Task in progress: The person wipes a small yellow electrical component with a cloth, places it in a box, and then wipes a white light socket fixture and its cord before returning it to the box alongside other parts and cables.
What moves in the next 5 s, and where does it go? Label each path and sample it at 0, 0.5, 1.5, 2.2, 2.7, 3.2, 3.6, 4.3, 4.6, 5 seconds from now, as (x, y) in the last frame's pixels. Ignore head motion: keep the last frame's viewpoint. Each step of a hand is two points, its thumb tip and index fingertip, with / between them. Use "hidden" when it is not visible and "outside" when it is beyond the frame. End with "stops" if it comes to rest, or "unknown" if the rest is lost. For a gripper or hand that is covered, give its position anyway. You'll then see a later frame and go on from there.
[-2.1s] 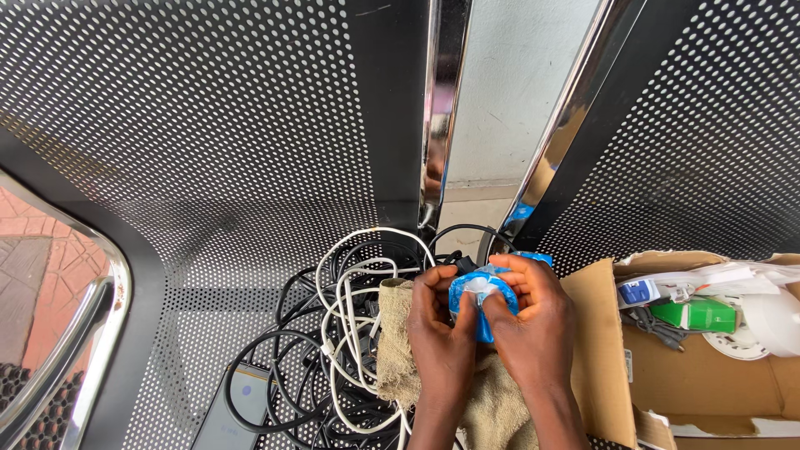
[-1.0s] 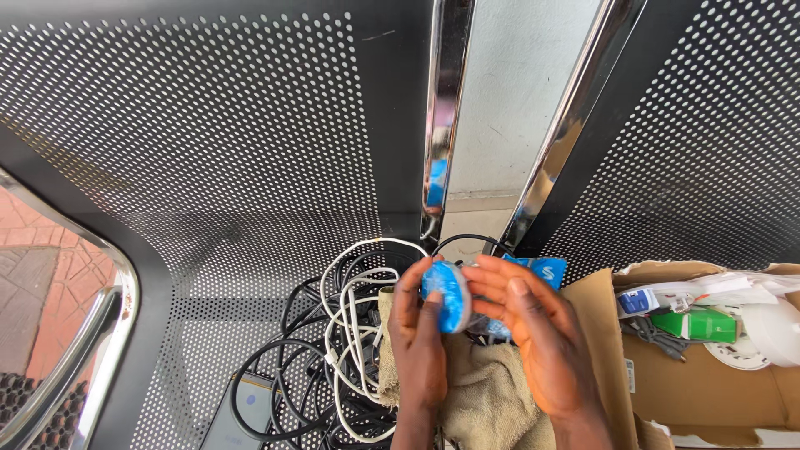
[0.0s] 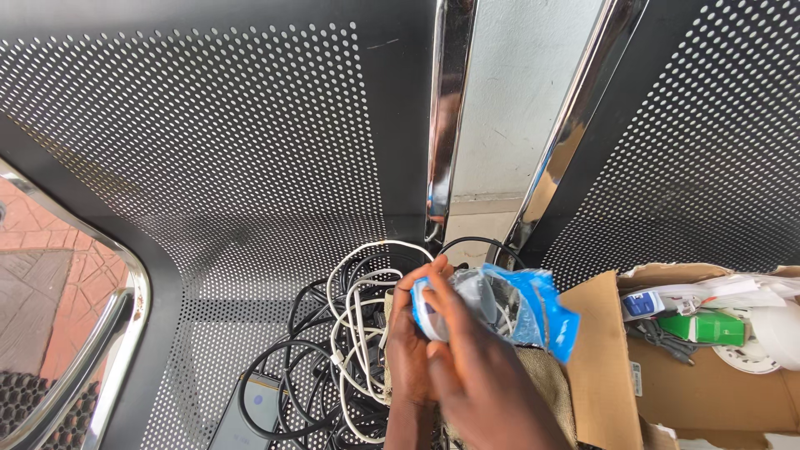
light socket in blue and clear plastic wrapper: (460, 304) (464, 309) (444, 300) (446, 304) (442, 308) (447, 312) (437, 306) stops
left hand: (436, 298)/(435, 266) (391, 288)/(414, 263) (386, 284)/(424, 259) (389, 287)/(423, 262) (386, 289)/(422, 265) (398, 285)/(436, 269) (385, 295)/(418, 268) (394, 288)/(427, 267) (385, 295)/(418, 269) (386, 297)/(419, 273)
right hand: (434, 348)/(444, 272) (392, 376)/(401, 298) (457, 323)/(465, 286) (472, 336)/(458, 295) (470, 339)/(454, 321) (473, 324)/(466, 311) (458, 309)/(464, 296) (467, 319)/(479, 305) (467, 315)/(465, 299) (458, 353)/(450, 299)

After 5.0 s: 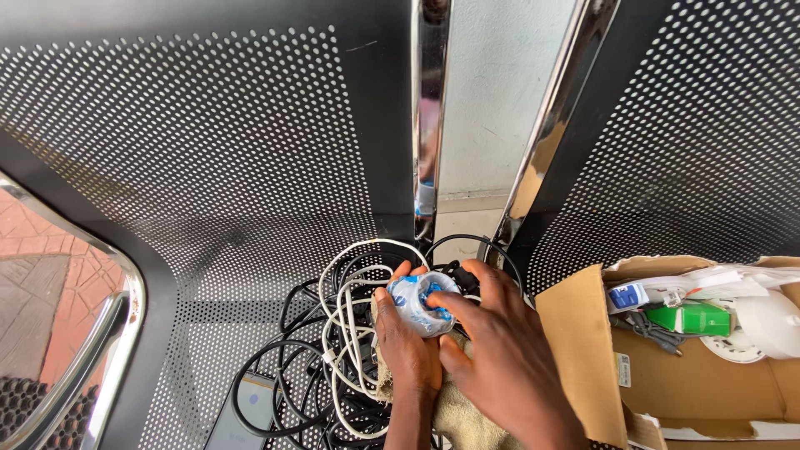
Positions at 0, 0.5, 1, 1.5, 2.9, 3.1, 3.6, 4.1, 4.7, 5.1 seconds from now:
light socket in blue and clear plastic wrapper: (424, 302) (431, 308) (416, 294) (414, 291) (613, 341) (606, 330) (616, 336) (608, 336) (611, 334) (626, 338)
left hand: (374, 293)/(407, 268) (377, 288)/(413, 264) (391, 283)/(432, 268) (389, 287)/(417, 260) (505, 340)/(475, 291) (507, 341)/(476, 290) (506, 335)/(473, 286) (500, 334)/(471, 288) stops
right hand: (445, 344)/(436, 292) (497, 297)/(472, 272) (427, 283)/(423, 260) (418, 285)/(422, 264) (601, 354)/(643, 329) (617, 370)/(641, 322) (631, 354)/(635, 324) (629, 369)/(626, 325) (614, 374)/(606, 335) (657, 350)/(637, 320)

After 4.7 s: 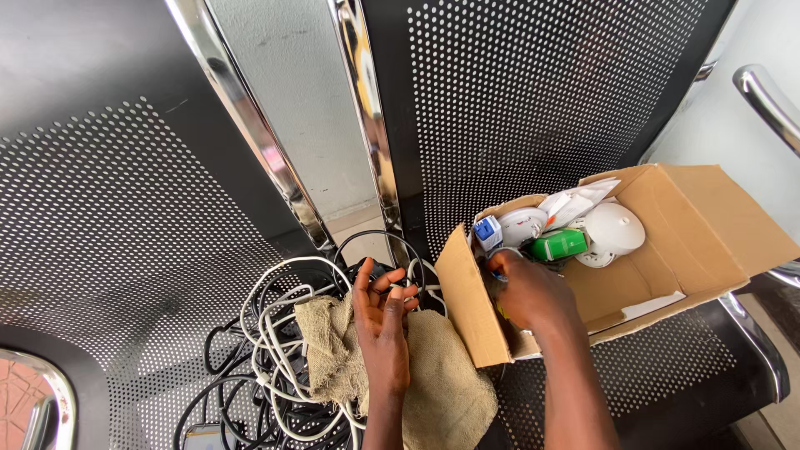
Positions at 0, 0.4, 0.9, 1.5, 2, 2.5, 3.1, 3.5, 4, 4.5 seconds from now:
right hand: (507, 293)/(498, 265) (529, 262)/(511, 245) (519, 272)/(505, 261) (505, 264)/(520, 251) (507, 267)/(516, 245) (502, 258)/(519, 245) (512, 260)/(518, 241) (517, 258)/(536, 243) (508, 281)/(504, 255) (507, 269)/(510, 268)

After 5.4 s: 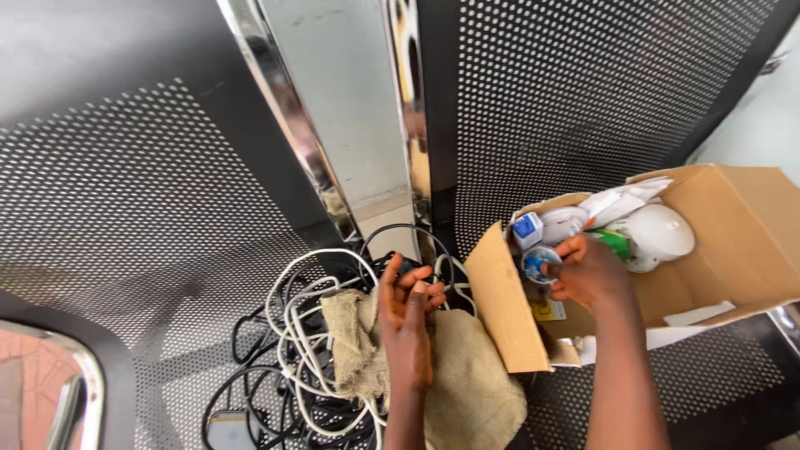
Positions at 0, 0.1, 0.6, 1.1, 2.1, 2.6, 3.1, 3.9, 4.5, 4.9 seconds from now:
beige cloth: (450, 369) (450, 369) (450, 369) (426, 382) (500, 309) (480, 332) (473, 337) (478, 342) (490, 321) (481, 332)
small clear plastic piece: hidden hidden hidden hidden hidden hidden hidden hidden (307, 302) (304, 281)
left hand: (416, 282)/(397, 256) (417, 285)/(400, 258) (381, 283)/(377, 264) (267, 309)/(268, 294) (332, 287)/(332, 279) (325, 318)/(314, 309) (324, 315)/(311, 316) (328, 311)/(314, 300) (311, 310)/(309, 298) (307, 284)/(296, 283)
right hand: (542, 268)/(552, 261) (537, 266)/(553, 269) (531, 252)/(542, 237) (350, 334)/(363, 278) (482, 224)/(490, 231) (422, 267)/(454, 257) (409, 282)/(438, 280) (402, 294)/(439, 275) (431, 273)/(449, 264) (429, 286)/(424, 247)

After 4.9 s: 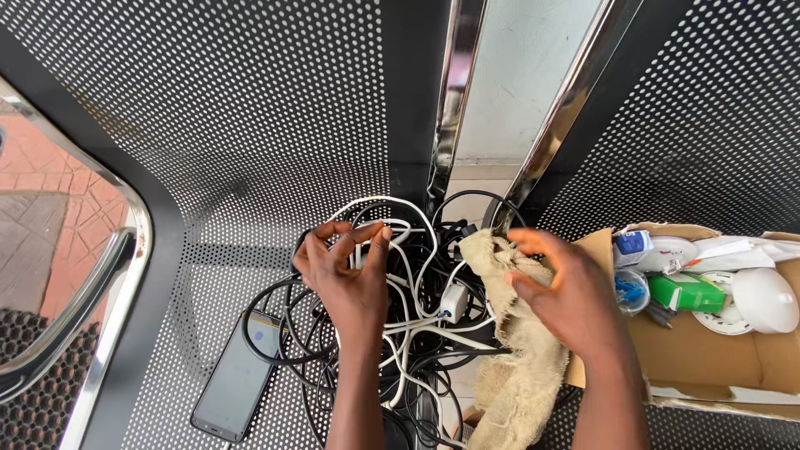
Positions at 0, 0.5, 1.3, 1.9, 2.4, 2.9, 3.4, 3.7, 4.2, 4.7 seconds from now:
beige cloth: (525, 331) (563, 414) stops
small clear plastic piece: (385, 229) (478, 249) (498, 264) (518, 315) (565, 431) outside outside (792, 428) (725, 416) (665, 405)
left hand: (387, 232)/(377, 229) (466, 249)/(472, 227) (492, 269)/(499, 252) (506, 336)/(508, 284) outside/(538, 380) outside outside outside outside/(717, 429) outside
right hand: (512, 273)/(518, 230) (487, 275)/(484, 246) (504, 277)/(505, 270) (545, 316)/(527, 297) outside/(573, 396) outside outside (797, 358)/(784, 345) (747, 323)/(744, 310) (700, 407)/(687, 382)

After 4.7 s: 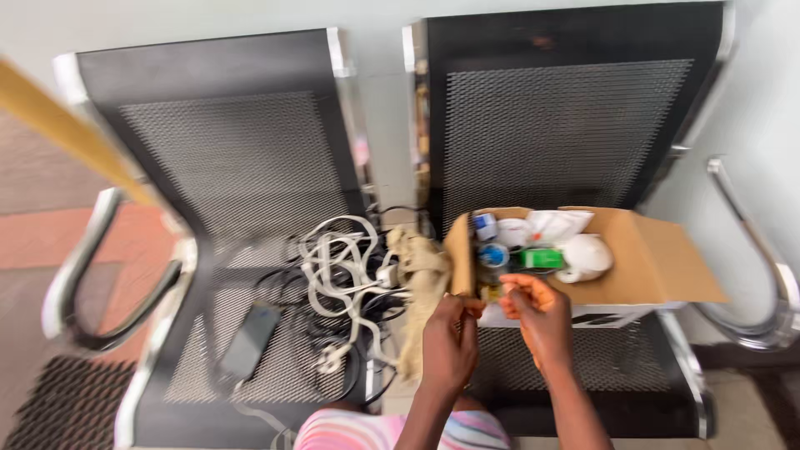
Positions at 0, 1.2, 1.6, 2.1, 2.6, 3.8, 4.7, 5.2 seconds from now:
beige cloth: (421, 285) (421, 285) (421, 285) (421, 285) (430, 274) (422, 299) (515, 404) (502, 399)
white power plug with cord: (388, 273) (388, 273) (388, 273) (388, 273) (388, 273) (240, 222) (17, 400) (66, 274)
left hand: (467, 314)/(476, 307) (320, 324)/(330, 315) (311, 329)/(319, 319) (324, 302)/(322, 290) (364, 275)/(372, 267) (247, 249)/(254, 244) outside/(83, 365) (71, 282)/(129, 316)
right hand: (509, 288)/(504, 277) (359, 340)/(364, 325) (351, 323)/(351, 319) (382, 315)/(384, 301) (427, 319)/(423, 280) (455, 298)/(456, 303) (636, 387)/(600, 327) (617, 371)/(587, 317)

